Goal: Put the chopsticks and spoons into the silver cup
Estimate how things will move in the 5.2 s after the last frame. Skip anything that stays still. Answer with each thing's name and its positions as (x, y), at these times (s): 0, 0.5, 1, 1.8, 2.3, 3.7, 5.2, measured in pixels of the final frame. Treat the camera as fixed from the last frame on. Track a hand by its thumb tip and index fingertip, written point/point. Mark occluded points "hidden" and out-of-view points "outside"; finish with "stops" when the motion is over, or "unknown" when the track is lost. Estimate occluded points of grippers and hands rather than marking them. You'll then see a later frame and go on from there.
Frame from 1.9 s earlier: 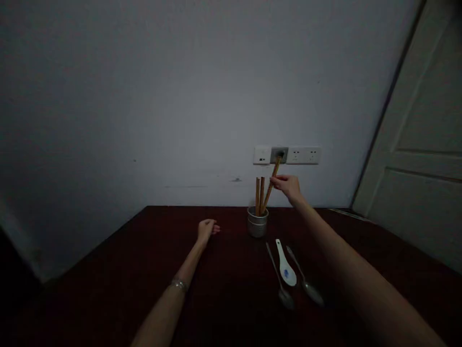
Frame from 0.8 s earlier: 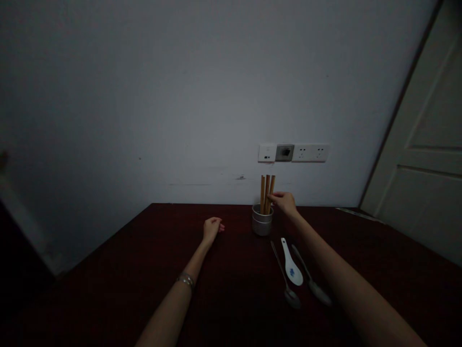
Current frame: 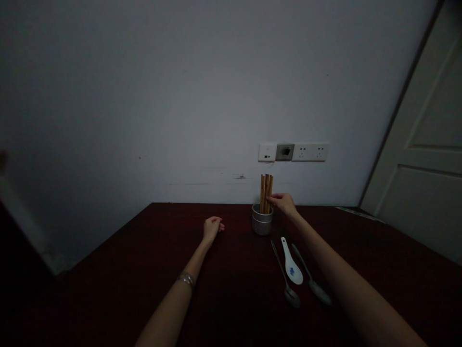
long thin metal spoon: (284, 279) (284, 279) (284, 279) (284, 279) (285, 274) (284, 273) (279, 216)
left hand: (219, 220)/(223, 221) (219, 220)/(222, 221) (220, 220)/(222, 221) (256, 234)/(257, 233) (281, 275)/(292, 278) (281, 275)/(286, 280) (286, 215)/(281, 217)
right hand: (267, 198)/(268, 199) (277, 202)/(278, 201) (313, 237)/(308, 234) stops

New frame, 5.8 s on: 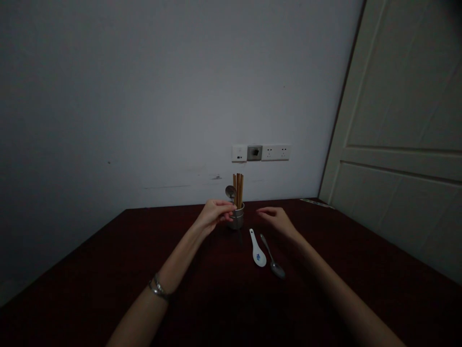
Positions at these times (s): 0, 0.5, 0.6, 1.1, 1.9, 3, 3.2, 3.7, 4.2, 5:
long thin metal spoon: (234, 210) (234, 211) (234, 211) (236, 210) (226, 186) (232, 193) (231, 193) (232, 195) stops
left hand: (236, 208)/(235, 209) (236, 209)/(235, 209) (236, 208)/(235, 209) (239, 211)/(238, 210) (229, 186)/(226, 189) (233, 195)/(231, 196) (232, 197)/(231, 198) (232, 200)/(231, 200) stops
right hand: (261, 215)/(257, 213) (236, 219)/(233, 218) (235, 220)/(233, 221) (237, 216)/(235, 219) (272, 207)/(269, 209) (277, 224)/(276, 223) stops

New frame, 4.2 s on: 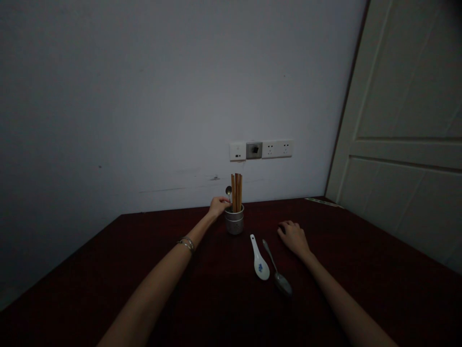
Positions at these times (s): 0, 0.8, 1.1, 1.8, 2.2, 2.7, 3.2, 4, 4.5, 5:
white ceramic spoon: (259, 260) (259, 260) (259, 260) (259, 260) (259, 260) (259, 258) (259, 260) (256, 234) (254, 226) (253, 224)
left hand: (231, 204)/(230, 203) (231, 206)/(229, 203) (216, 202)/(215, 199) (204, 220)/(203, 218) (203, 222)/(203, 219) (204, 222)/(204, 219) (204, 222)/(204, 219) (204, 211)/(208, 215) (245, 235)/(239, 246) (246, 234)/(246, 244)
right hand: (280, 228)/(280, 226) (280, 229)/(280, 225) (280, 229)/(280, 226) (281, 223)/(279, 219) (255, 227)/(254, 223) (251, 239)/(251, 236) (250, 240)/(250, 237) (256, 213)/(257, 209) (260, 208)/(262, 205) (260, 207)/(263, 205)

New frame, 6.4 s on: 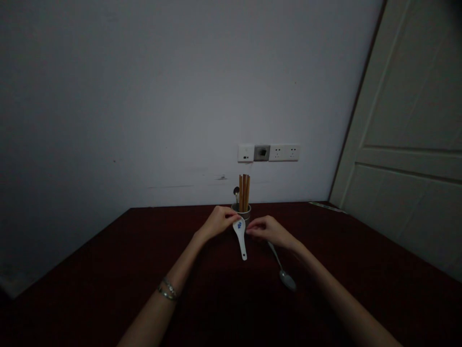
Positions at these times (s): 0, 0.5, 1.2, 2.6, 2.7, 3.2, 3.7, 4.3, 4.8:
white ceramic spoon: (241, 236) (246, 242) (249, 235) (240, 206) stops
left hand: (240, 217)/(242, 220) (245, 223)/(246, 227) (237, 214)/(236, 215) (217, 222)/(219, 221) stops
right hand: (247, 233)/(245, 234) (248, 224)/(246, 226) (251, 218)/(251, 221) (241, 200)/(245, 201) (241, 201)/(245, 202) (242, 203)/(245, 203) (242, 204)/(245, 203) (244, 202)/(247, 202) (272, 225)/(270, 223)

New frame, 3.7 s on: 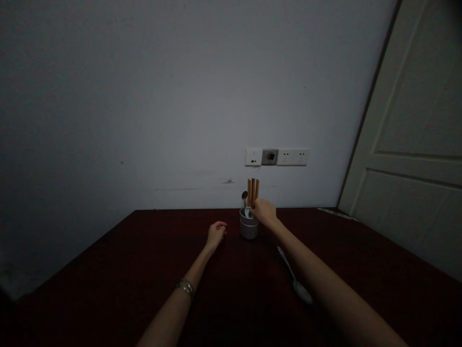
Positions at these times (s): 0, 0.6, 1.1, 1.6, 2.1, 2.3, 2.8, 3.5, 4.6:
metal tablespoon: (295, 279) (295, 279) (295, 279) (295, 279) (293, 275) (293, 275) (290, 267) (282, 260) (265, 244)
left hand: (224, 228)/(227, 226) (223, 228)/(227, 226) (225, 228)/(227, 226) (225, 229)/(227, 226) (224, 229)/(227, 227) (224, 229)/(227, 227) (224, 229)/(228, 227) (243, 212)/(243, 214) (255, 216)/(251, 222)
right hand: (251, 208)/(254, 208) (254, 207)/(256, 207) (283, 232)/(280, 229) (292, 262)/(283, 243) (288, 269)/(279, 247) (289, 268)/(279, 247) (280, 257)/(280, 236) (275, 248)/(269, 223) (266, 245)/(262, 246)

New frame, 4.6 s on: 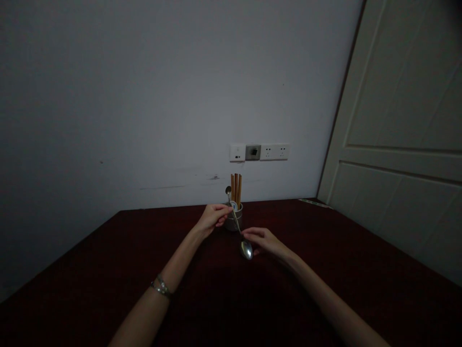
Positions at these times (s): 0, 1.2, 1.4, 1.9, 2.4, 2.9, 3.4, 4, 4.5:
metal tablespoon: (240, 234) (243, 216) (245, 218) (247, 214) (238, 186) (238, 197) stops
left hand: (233, 209)/(230, 215) (247, 245)/(241, 247) (249, 250)/(243, 252) (235, 247)/(234, 249) stops
right hand: (244, 235)/(242, 237) (243, 198)/(243, 203) (243, 202)/(244, 206) (250, 194)/(250, 198) (241, 169)/(243, 173) (240, 186)/(242, 188) (239, 196)/(241, 197) stops

